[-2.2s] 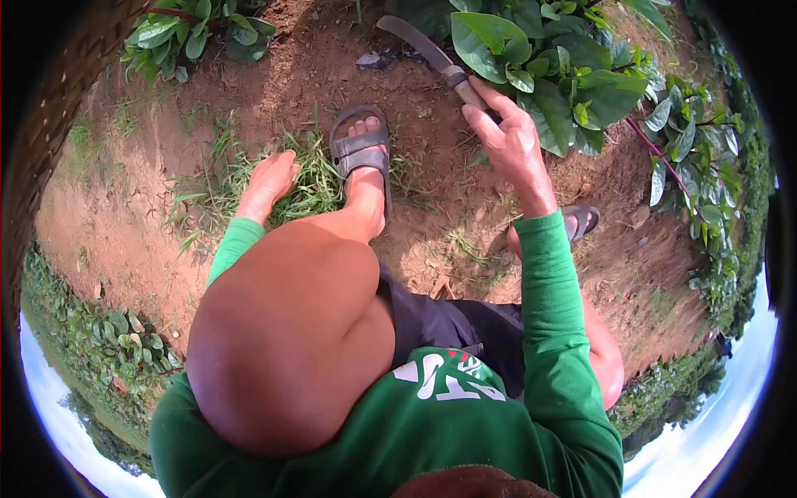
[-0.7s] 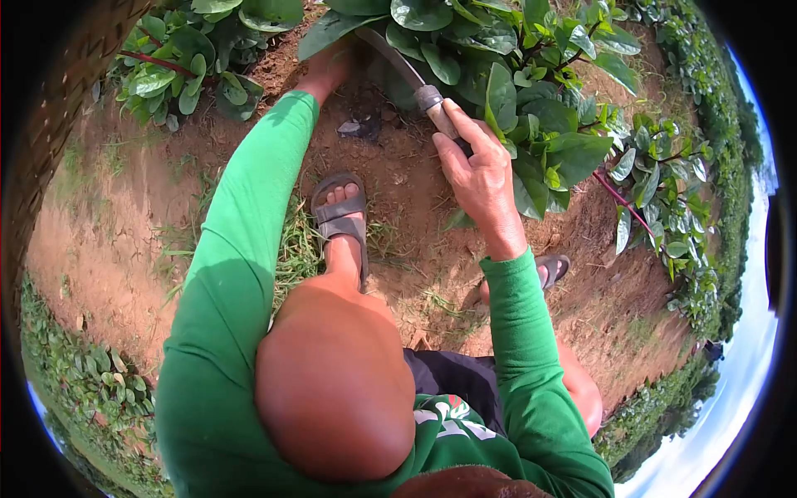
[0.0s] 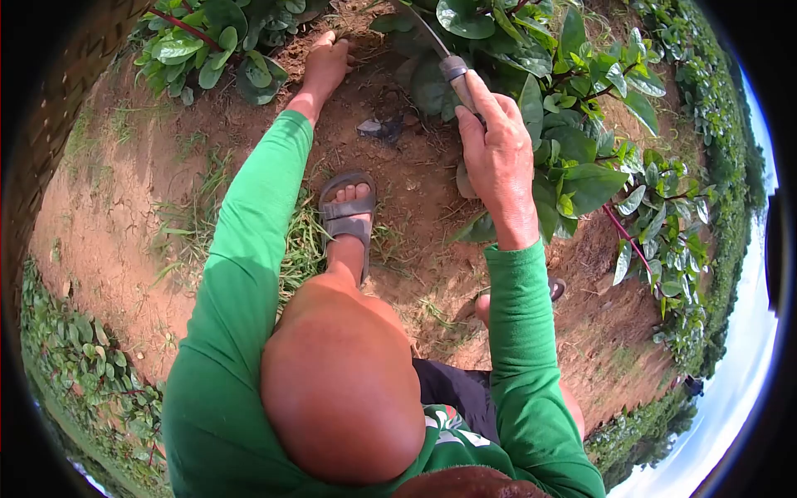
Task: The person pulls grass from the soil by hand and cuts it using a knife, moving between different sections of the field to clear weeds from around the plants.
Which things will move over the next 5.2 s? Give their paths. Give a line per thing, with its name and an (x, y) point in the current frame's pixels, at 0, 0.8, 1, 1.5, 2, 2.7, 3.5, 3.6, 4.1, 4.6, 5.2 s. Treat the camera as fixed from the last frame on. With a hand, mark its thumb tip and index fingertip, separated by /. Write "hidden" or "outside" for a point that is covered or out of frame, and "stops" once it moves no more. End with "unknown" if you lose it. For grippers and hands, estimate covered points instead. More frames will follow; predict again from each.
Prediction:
curved knife with wooden handle: (448, 59) (490, 235) (527, 324) (559, 363) (532, 344) (510, 269) (453, 238) (441, 237) (477, 232) (471, 223) (477, 235)
left hand: (348, 40)/(350, 38) (314, 184)/(310, 177) (296, 237)/(292, 231) (259, 259)/(257, 252) (287, 183)/(289, 174) (330, 220)/(338, 209) (368, 217)/(357, 215) (371, 217)/(358, 215) (397, 199)/(395, 183) (382, 186)/(377, 178) (391, 215)/(393, 200)
right hand: (462, 114)/(470, 77) (526, 301)/(530, 267) (553, 373)/(561, 357) (576, 388)/(584, 368) (554, 374)/(561, 345) (532, 302)/(527, 273) (474, 257)/(465, 237) (459, 255)/(450, 237) (496, 255)/(491, 233) (487, 244)/(483, 225) (499, 255)/(494, 237)

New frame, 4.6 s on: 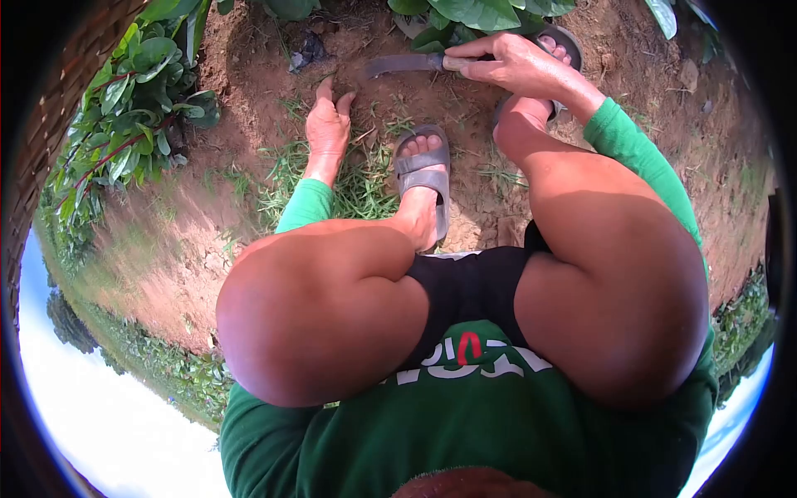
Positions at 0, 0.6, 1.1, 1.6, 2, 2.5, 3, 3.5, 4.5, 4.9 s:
curved knife with wooden handle: (428, 62) (452, 70) (443, 77) (461, 90) (472, 95) (448, 107) (446, 103) (500, 72) (525, 86) (547, 68)
left hand: (346, 93)/(337, 91) (377, 110)/(369, 96) (340, 107)/(331, 106) (395, 107)/(392, 100) (396, 132)/(405, 113) (389, 140)/(396, 132) (386, 146)/(388, 130) (405, 94)/(405, 78) (460, 102)/(449, 104) (445, 117)/(441, 94)
right hand: (462, 71)/(451, 55) (492, 75)/(479, 59) (480, 80)/(466, 64) (497, 95)/(480, 81) (509, 101)/(493, 89) (476, 112)/(467, 100) (481, 101)/(469, 89) (542, 90)/(530, 73) (571, 95)/(554, 75) (583, 78)/(576, 70)

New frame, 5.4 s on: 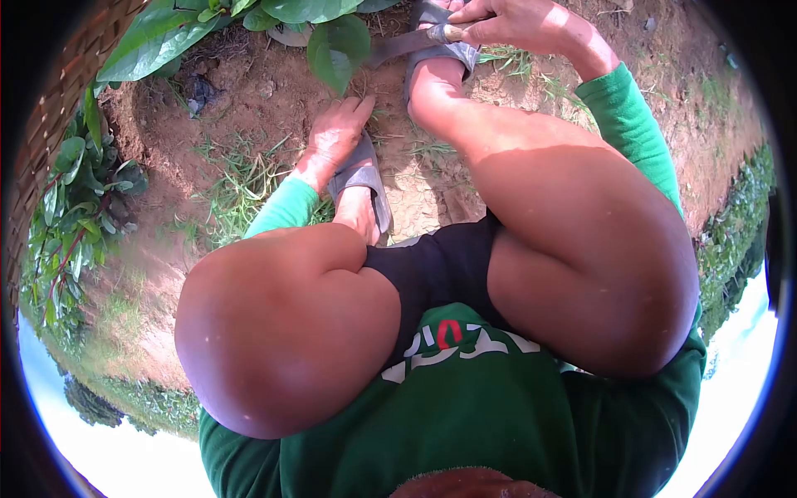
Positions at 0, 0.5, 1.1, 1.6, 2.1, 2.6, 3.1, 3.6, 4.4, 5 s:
curved knife with wooden handle: (425, 39) (408, 50) (574, 16) (417, 307) (266, 371) (149, 313) (111, 297) (113, 314) (137, 409) (140, 397)
left hand: (357, 127)/(371, 102) (354, 129)/(359, 104) (282, 232)/(259, 201) (162, 286)/(122, 262) (132, 327)/(115, 313) (158, 298)/(149, 288) (129, 273)/(120, 261) (120, 271)/(113, 258) (196, 355)/(183, 348) (197, 229)/(182, 220)
right hand: (461, 35)/(457, 29) (445, 44)/(436, 30) (657, 87)/(637, 25) (588, 320)/(604, 251) (432, 418)/(333, 418) (159, 338)/(116, 311) (114, 316)/(92, 284) (120, 342)/(96, 304) (146, 426)/(121, 401) (130, 430)/(121, 410)

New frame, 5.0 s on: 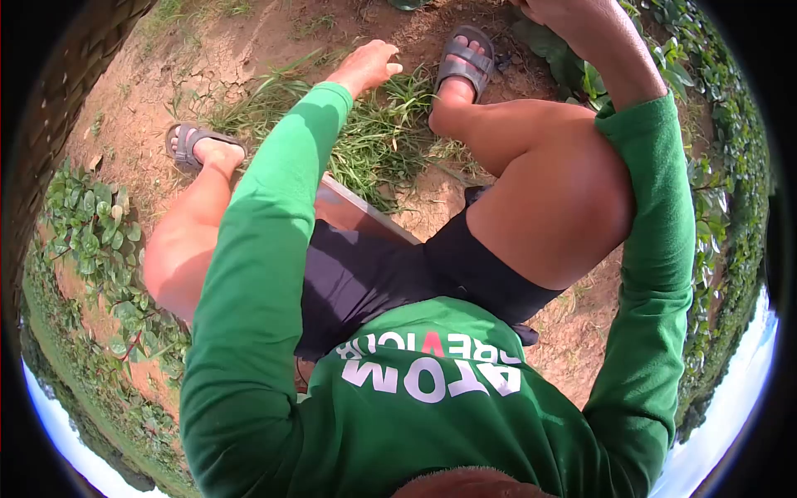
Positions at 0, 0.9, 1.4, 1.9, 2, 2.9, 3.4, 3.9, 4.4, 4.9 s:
curved knife with wooden handle: outside outside (500, 62) (487, 70) (486, 69) (470, 87) (470, 88) (460, 92) (454, 91) (459, 86)
clump of grass weeds: hidden hidden hidden (389, 84) (389, 84) (396, 85) (398, 92) (400, 92) (401, 93) (404, 99)
left hand: (398, 68)/(393, 49) (394, 120)/(395, 121) (449, 102)/(457, 76) (378, 141)/(360, 139) (416, 123)/(396, 115) (396, 98)/(385, 99) (405, 104)/(399, 107) stops
right hand: outside (460, 7)/outside (529, 84)/(526, 68) (513, 89)/(507, 76) (511, 89)/(504, 76) (495, 97)/(487, 91) (492, 91)/(485, 86) (478, 93)/(474, 92) (471, 94)/(465, 91) (476, 85)/(473, 87)

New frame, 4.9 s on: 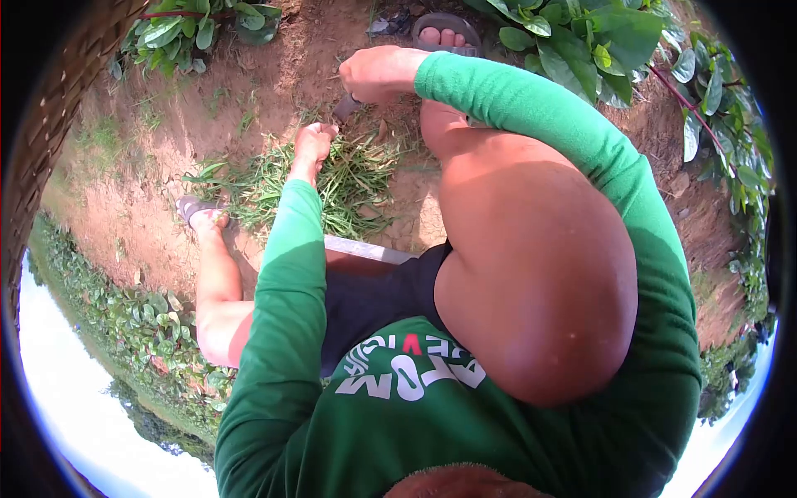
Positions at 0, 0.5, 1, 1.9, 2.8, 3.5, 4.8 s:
curved knife with wooden handle: (349, 105) (351, 106) (349, 88) (301, 65) (264, 60) (241, 70) (202, 62)
clump of grass weeds: (326, 126) (329, 155) hidden hidden hidden hidden hidden
handful of grass blades: hidden hidden hidden (281, 112) (251, 86) (222, 89) hidden
left hand: (337, 126)/(336, 130) (324, 146)/(319, 147) (310, 115)/(299, 110) (276, 113)/(265, 111) (250, 88)/(245, 94) (220, 84)/(216, 93) (207, 73)/(195, 72)
right hand: (366, 92)/(369, 91) (367, 98)/(367, 98) (364, 87)/(361, 79) (322, 66)/(320, 57) (275, 54)/(280, 43) (247, 67)/(257, 57) (213, 58)/(218, 52)

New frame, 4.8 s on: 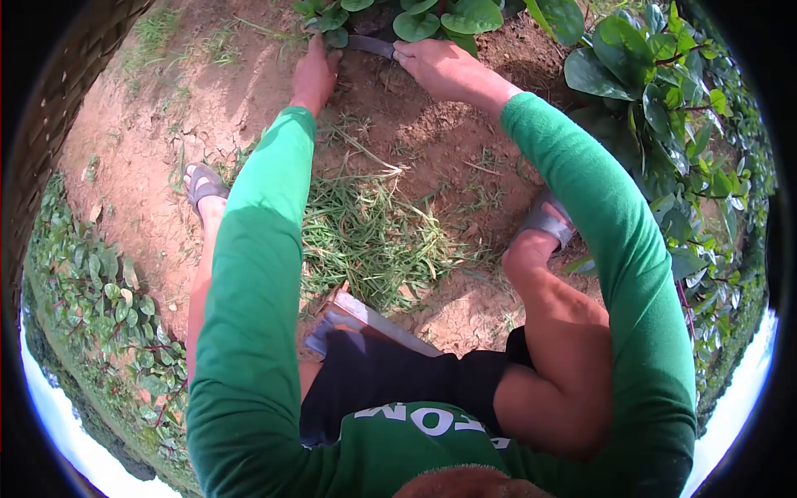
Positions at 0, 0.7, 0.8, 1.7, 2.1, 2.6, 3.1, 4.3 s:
curved knife with wooden handle: (380, 47) (404, 53) (397, 54) (391, 80) (369, 83) (377, 92) (365, 96) (485, 264)
handful of grass blades: hidden (319, 89) (322, 83) (335, 88) (331, 101) (326, 108) (318, 99) (380, 218)
left hand: (339, 53)/(323, 40) (328, 78)/(327, 76) (332, 72)/(330, 70) (331, 94)/(326, 85) (327, 105)/(323, 103) (321, 91)/(313, 89) (316, 96)/(309, 99) (374, 238)/(381, 227)
right hand: (402, 58)/(400, 52) (429, 64)/(427, 52) (416, 67)/(417, 57) (413, 86)/(411, 77) (390, 87)/(389, 81) (400, 98)/(397, 93) (379, 99)/(379, 93) (518, 269)/(521, 254)

